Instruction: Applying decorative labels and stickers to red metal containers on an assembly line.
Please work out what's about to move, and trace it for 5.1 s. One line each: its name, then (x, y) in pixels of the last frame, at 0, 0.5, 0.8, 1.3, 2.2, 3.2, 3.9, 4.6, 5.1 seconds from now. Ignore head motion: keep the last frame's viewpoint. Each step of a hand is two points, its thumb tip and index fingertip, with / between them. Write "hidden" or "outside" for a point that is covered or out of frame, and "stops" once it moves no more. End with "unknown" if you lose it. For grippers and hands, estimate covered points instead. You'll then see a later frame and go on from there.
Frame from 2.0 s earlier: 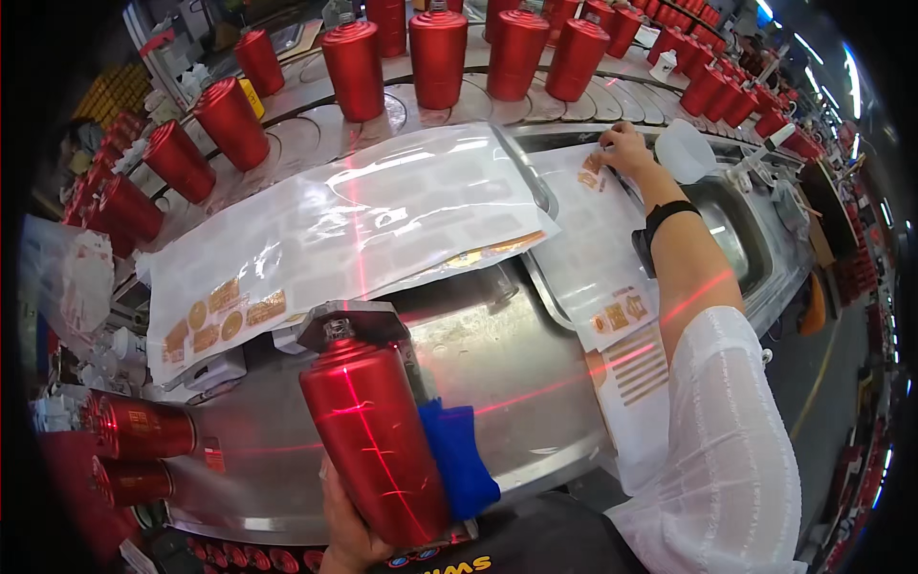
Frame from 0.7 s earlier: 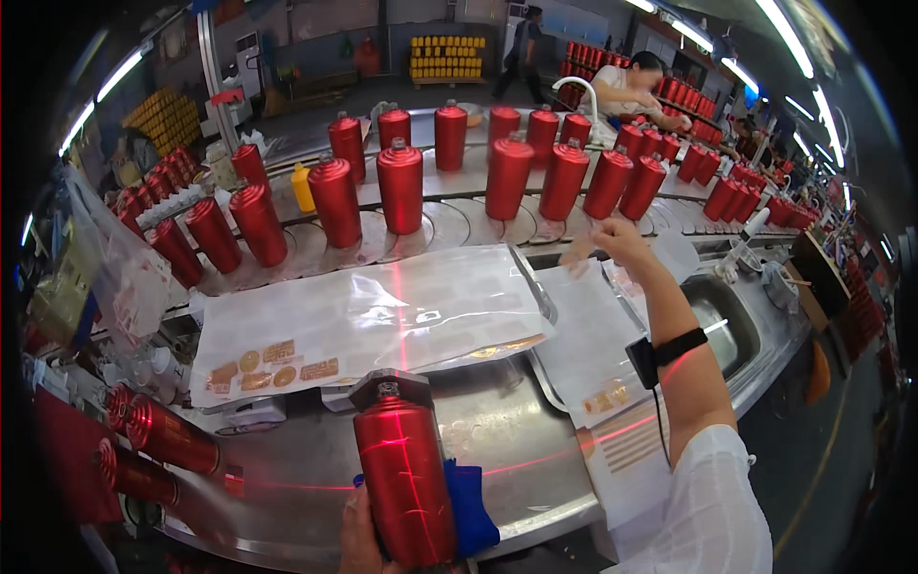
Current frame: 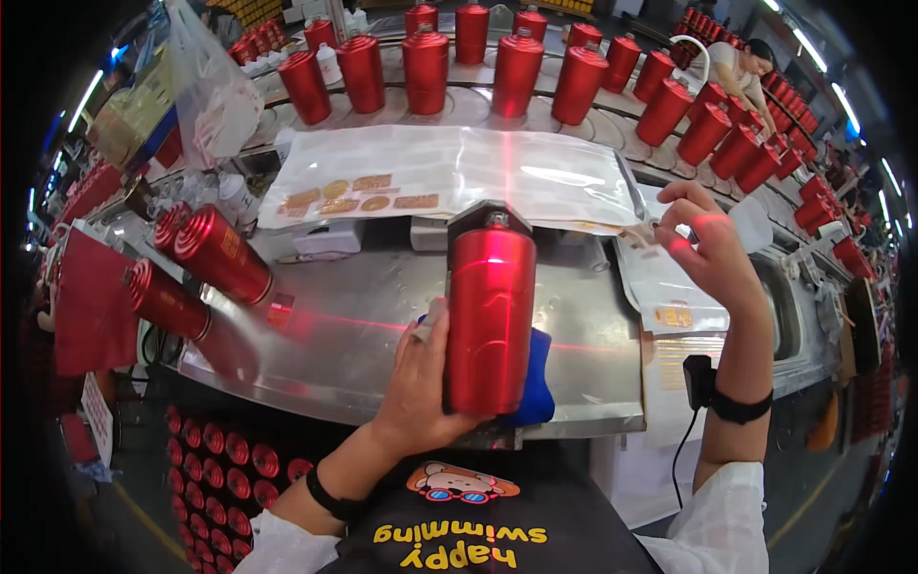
gold Chinese character decal: (638, 237) (496, 308) (497, 296) (498, 294) (543, 175) (494, 299) stops
left hand: (491, 410)/(443, 310) (471, 373)/(441, 285) (497, 322)/(454, 264) (508, 317)/(452, 256) (488, 330)/(456, 270) (494, 312)/(445, 248) (488, 308)/(451, 250) (490, 307)/(453, 249) (497, 312)/(451, 249)
right hand: (662, 236)/(671, 231) (524, 266)/(539, 258) (512, 257)/(523, 246) (513, 251)/(525, 243) (547, 160)/(550, 154) (506, 259)/(518, 252) (504, 253)/(518, 247) stops

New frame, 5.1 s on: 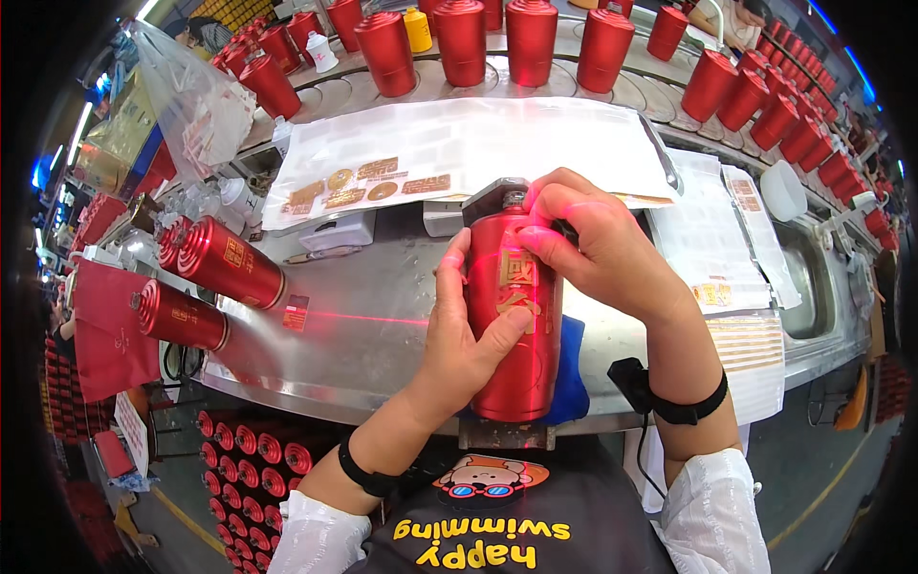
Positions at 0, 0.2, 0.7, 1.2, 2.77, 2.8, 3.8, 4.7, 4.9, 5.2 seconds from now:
right hand: (527, 238)/(540, 227) (528, 237)/(541, 227) (527, 236)/(542, 227) (529, 237)/(540, 226) (555, 291)/(558, 248) (558, 289)/(559, 250) (544, 308)/(555, 242) stops

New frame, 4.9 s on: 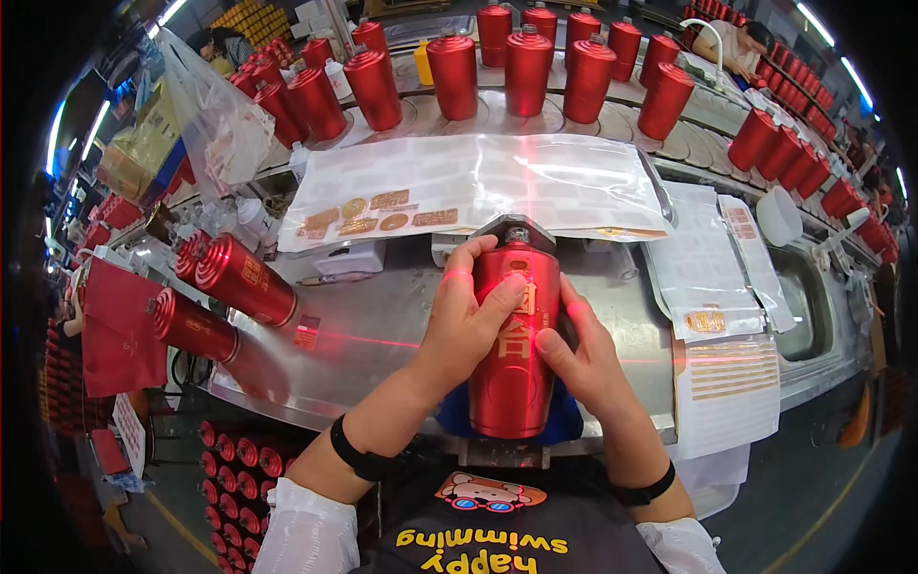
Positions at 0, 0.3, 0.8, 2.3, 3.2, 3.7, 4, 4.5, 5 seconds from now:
green scraper with black grip: hidden hidden hidden (494, 352) (579, 268) (548, 253) (577, 272) (630, 280) (632, 279)
left hand: (518, 281)/(494, 243) (511, 272)/(496, 245) (518, 317)/(534, 273) (461, 275)/(467, 246) (523, 386)/(536, 323) (519, 420)/(477, 336) (515, 427)/(475, 339) (536, 351)/(545, 270) (435, 238)/(438, 214)
right hand: (537, 335)/(556, 275) (537, 334)/(556, 273) (537, 338)/(559, 275) (522, 337)/(508, 311) (566, 277)/(572, 254) (553, 256)/(537, 235) (567, 267)/(569, 253) (627, 263)/(622, 237) (637, 250)/(614, 242)

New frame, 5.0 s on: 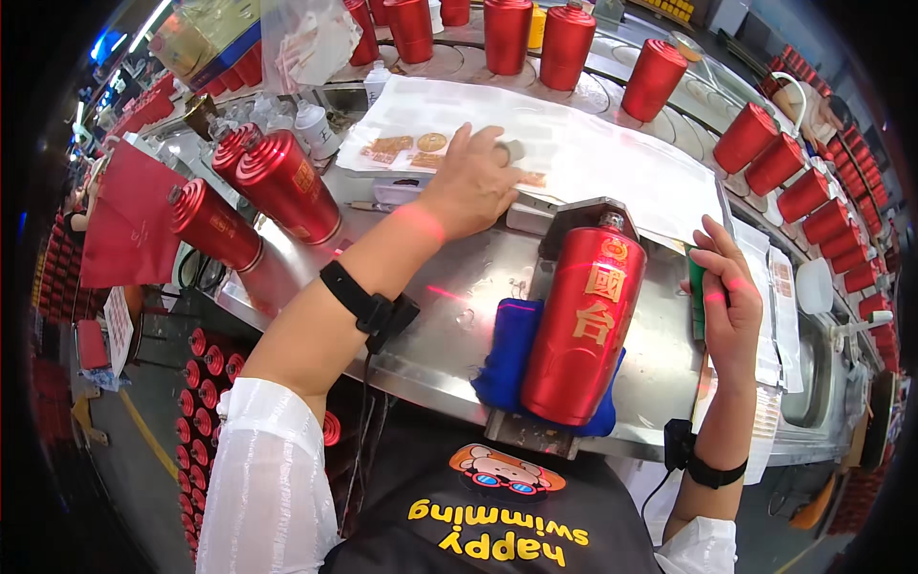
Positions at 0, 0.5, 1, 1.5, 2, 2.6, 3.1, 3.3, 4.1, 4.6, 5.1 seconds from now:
gold medallion decal strip: (478, 169) (533, 149) (632, 122) (663, 139) (642, 147) (618, 405) (577, 384) (577, 373) stops
left hand: (509, 196)/(518, 173) (500, 138)/(497, 129) (613, 37)/(617, 39) (582, 72)/(586, 80) (592, 134)/(597, 115) (555, 381)/(553, 376) (532, 363)/(515, 370) (541, 346)/(525, 356) (539, 342)/(528, 350) (541, 341)/(526, 350) (562, 343)/(547, 288)
right hand: (709, 272)/(692, 257) (715, 259)/(698, 233) (608, 161)/(659, 137) (667, 153)/(663, 169) (682, 169)/(688, 168) (646, 399)/(661, 388) (635, 392)/(650, 385) (632, 377)/(645, 377) (626, 372)/(638, 375) (621, 369)/(633, 371) (626, 366)/(628, 353)

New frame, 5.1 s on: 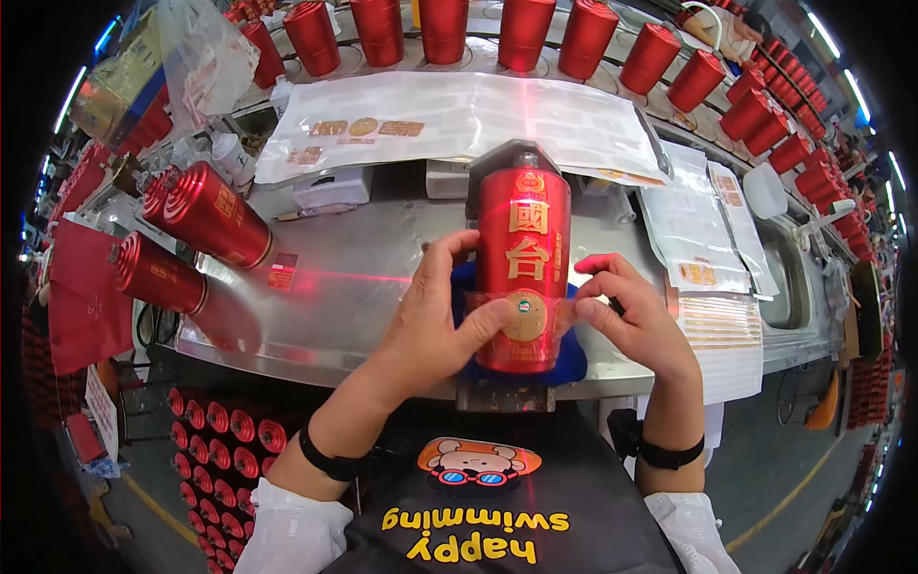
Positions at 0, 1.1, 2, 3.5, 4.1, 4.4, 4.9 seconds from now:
gold Chinese character decal: (528, 235) (527, 234) (524, 236) (541, 240) (549, 240) stops
gold medallion decal strip: (524, 316) (529, 311) (526, 311) (547, 316) stops
green scraper with black grip: hidden (580, 323) (579, 320) (561, 377) (583, 311) (584, 299) (584, 276)
left hand: (505, 298)/(478, 248) (497, 342)/(473, 256) (500, 345)/(475, 251) (505, 364)/(470, 266) (516, 303)/(474, 231) (519, 308)/(475, 233) (515, 370)/(476, 260)
right hand: (582, 308)/(581, 295) (549, 339)/(579, 271) (554, 341)/(574, 267) (560, 385)/(559, 361) (587, 328)/(581, 285) (586, 330)/(572, 291) (586, 331)/(574, 290)

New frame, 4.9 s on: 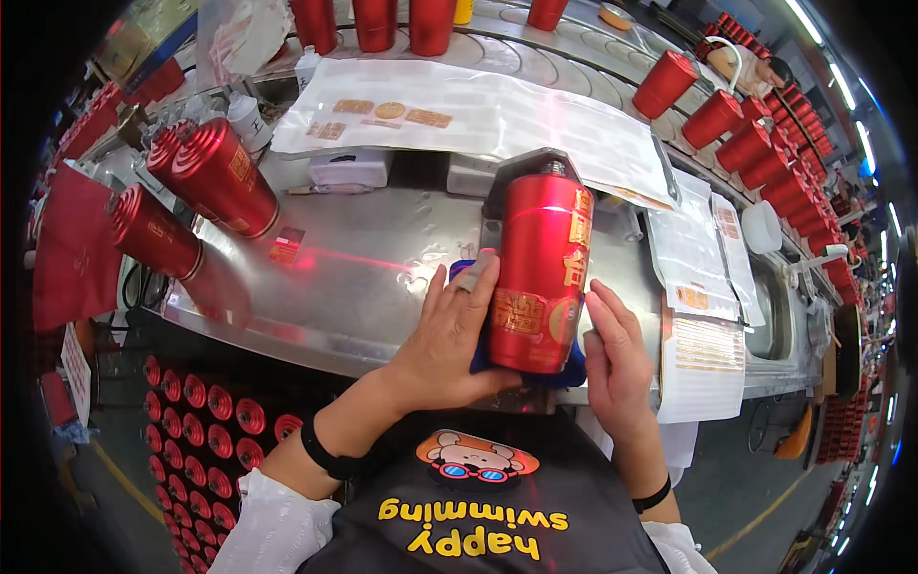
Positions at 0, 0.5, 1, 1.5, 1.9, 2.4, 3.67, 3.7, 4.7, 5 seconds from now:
gold medallion decal strip: (562, 319) (544, 313) (541, 319) (539, 316) (526, 316) stops
green scraper with black grip: (600, 287) (604, 264) (568, 262) (607, 289) hidden hidden hidden hidden hidden hidden
left hand: (519, 371)/(495, 259) (522, 377)/(497, 268) (518, 327)/(501, 274) (517, 305)/(502, 300) (495, 305)/(479, 308) (504, 305)/(488, 306) (497, 303)/(481, 304) (498, 304)/(483, 303) (503, 318)/(487, 318) (559, 385)/(562, 305)
right hand: (591, 339)/(587, 298) (593, 251)/(585, 223) (558, 272)/(538, 252) (604, 306)/(604, 268) (524, 318)/(590, 250) (523, 317)/(590, 250) (542, 320)/(587, 254) (543, 319)/(588, 253) unknown

